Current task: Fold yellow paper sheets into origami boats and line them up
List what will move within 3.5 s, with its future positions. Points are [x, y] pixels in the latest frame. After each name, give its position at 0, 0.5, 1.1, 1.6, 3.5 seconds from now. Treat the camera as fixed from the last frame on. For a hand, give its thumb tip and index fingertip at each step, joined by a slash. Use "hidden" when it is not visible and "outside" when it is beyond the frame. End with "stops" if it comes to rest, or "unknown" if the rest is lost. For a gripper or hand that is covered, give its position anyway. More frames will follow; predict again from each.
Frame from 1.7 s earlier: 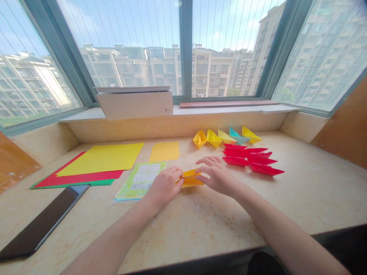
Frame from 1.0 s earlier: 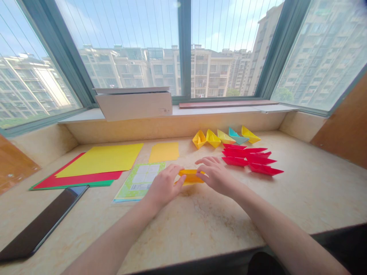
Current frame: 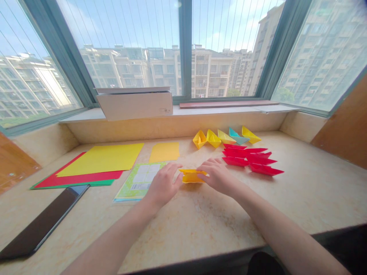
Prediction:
golden yellow origami double boat: [192, 176] [194, 165] [205, 155] [269, 145] [287, 158]
left hand: [181, 174]/[184, 168] [172, 164]/[176, 160] [163, 161]/[165, 163] [163, 161]/[165, 164] [163, 166]/[163, 159]
right hand: [199, 175]/[197, 175] [202, 166]/[199, 167] [211, 157]/[207, 153] [276, 147]/[272, 143] [196, 168]/[196, 173]

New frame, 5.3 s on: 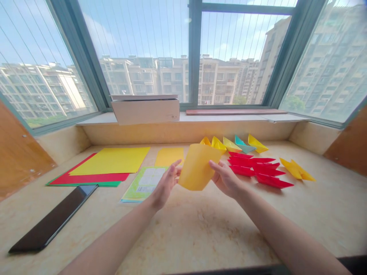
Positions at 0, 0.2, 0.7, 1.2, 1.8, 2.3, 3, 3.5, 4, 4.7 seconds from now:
small golden yellow paper square: [199, 167] [195, 170] [199, 158] [191, 165] [195, 176] [194, 171] [191, 173] [192, 177] [192, 171] [192, 171]
left hand: [175, 166]/[188, 165] [182, 169]/[190, 169] [179, 166]/[182, 170] [179, 166]/[183, 171] [186, 171]/[189, 176] [184, 169]/[187, 174] [186, 172]/[186, 174] [187, 173]/[188, 173] [181, 168]/[179, 173] [180, 168]/[180, 172]
right hand: [209, 162]/[201, 159] [204, 166]/[200, 163] [208, 161]/[206, 162] [219, 154]/[201, 158] [205, 164]/[200, 163] [206, 163]/[201, 162] [207, 163]/[199, 158] [203, 167]/[193, 161] [205, 166]/[200, 162] [206, 166]/[201, 162]

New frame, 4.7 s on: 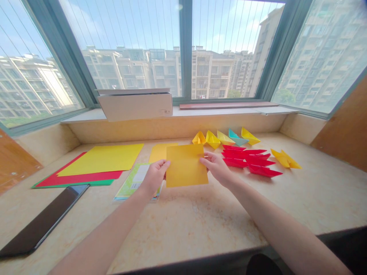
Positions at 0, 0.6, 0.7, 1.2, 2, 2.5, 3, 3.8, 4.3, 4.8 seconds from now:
small golden yellow paper square: [186, 165] [186, 166] [186, 166] [187, 164] [162, 160] stops
large yellow paper sheet: [106, 159] [106, 159] [106, 159] [106, 159] [106, 159] [106, 159] [109, 159] [196, 169] [191, 156] [188, 162]
left hand: [173, 163]/[175, 167] [173, 165]/[174, 168] [173, 164]/[174, 168] [176, 167]/[172, 162] [133, 167]/[129, 169] [133, 168]/[127, 168] [129, 158]/[129, 163] [188, 199]/[186, 205] [179, 174]/[183, 168] [168, 159]/[173, 161]
right hand: [199, 160]/[195, 156] [199, 159]/[194, 157] [199, 159]/[194, 157] [200, 161]/[196, 157] [198, 165]/[195, 159] [197, 166]/[193, 161] [195, 167]/[191, 167] [217, 143]/[201, 159] [209, 152]/[206, 148] [211, 149]/[206, 147]

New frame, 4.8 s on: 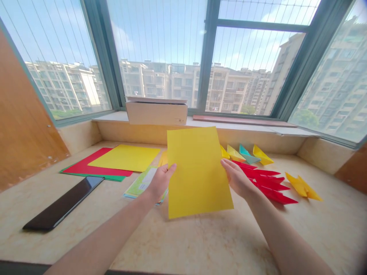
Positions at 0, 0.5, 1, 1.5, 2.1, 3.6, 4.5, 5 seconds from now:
large yellow paper sheet: [197, 171] [203, 179] [219, 161] [215, 166] [207, 170] [207, 163] [196, 178] [196, 167]
left hand: [178, 165]/[182, 168] [182, 168]/[186, 168] [180, 171]/[181, 170] [174, 170]/[176, 169] [174, 163]/[182, 165] [180, 167]/[183, 158] [165, 157]/[163, 155] [171, 162]/[171, 158]
right hand: [221, 162]/[216, 159] [221, 162]/[220, 164] [243, 154]/[243, 155] [240, 155]/[238, 154] [231, 156]/[229, 154] [230, 156]/[234, 147] [223, 162]/[219, 159] [229, 157]/[222, 155]

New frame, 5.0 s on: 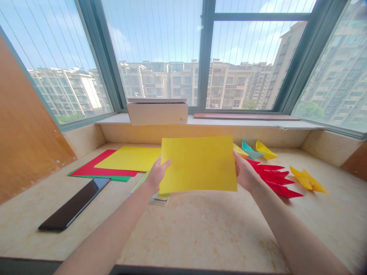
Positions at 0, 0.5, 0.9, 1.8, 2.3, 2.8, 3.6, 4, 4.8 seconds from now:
large yellow paper sheet: [198, 164] [202, 175] [201, 180] [202, 185] [203, 183] [204, 182] [204, 182] [206, 180] [212, 173]
left hand: [174, 160]/[174, 156] [185, 169]/[183, 156] [184, 168]/[192, 158] [192, 175]/[196, 161] [191, 175]/[195, 164] [191, 175]/[195, 164] [192, 176]/[195, 165] [195, 178]/[200, 169] [200, 184]/[205, 181]
right hand: [231, 153]/[224, 151] [220, 164]/[216, 151] [207, 176]/[211, 155] [216, 163]/[214, 153] [215, 164]/[216, 155] [217, 165]/[218, 153] [218, 164]/[218, 155] [220, 162]/[220, 154] [226, 158]/[227, 151]

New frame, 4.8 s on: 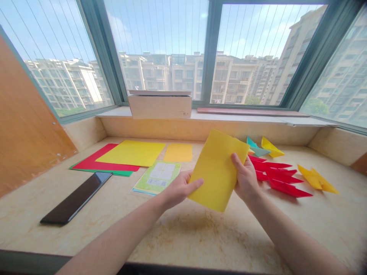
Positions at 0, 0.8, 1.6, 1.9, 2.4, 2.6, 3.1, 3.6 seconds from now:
large yellow paper sheet: [218, 170] [221, 167] [197, 155] [198, 154] [212, 169] [213, 174] [207, 186] [208, 188]
left hand: [206, 181]/[211, 178] [205, 181]/[212, 180] [194, 166]/[198, 161] [196, 167]/[197, 162] [205, 180]/[209, 173] [206, 186]/[208, 178] [201, 173]/[208, 174] [203, 177]/[206, 176]
right hand: [234, 154]/[234, 147] [236, 153]/[237, 147] [213, 164]/[207, 168] [213, 165]/[208, 176] [228, 155]/[220, 154] [235, 152]/[226, 150] [229, 155]/[218, 155] [236, 152]/[222, 153]

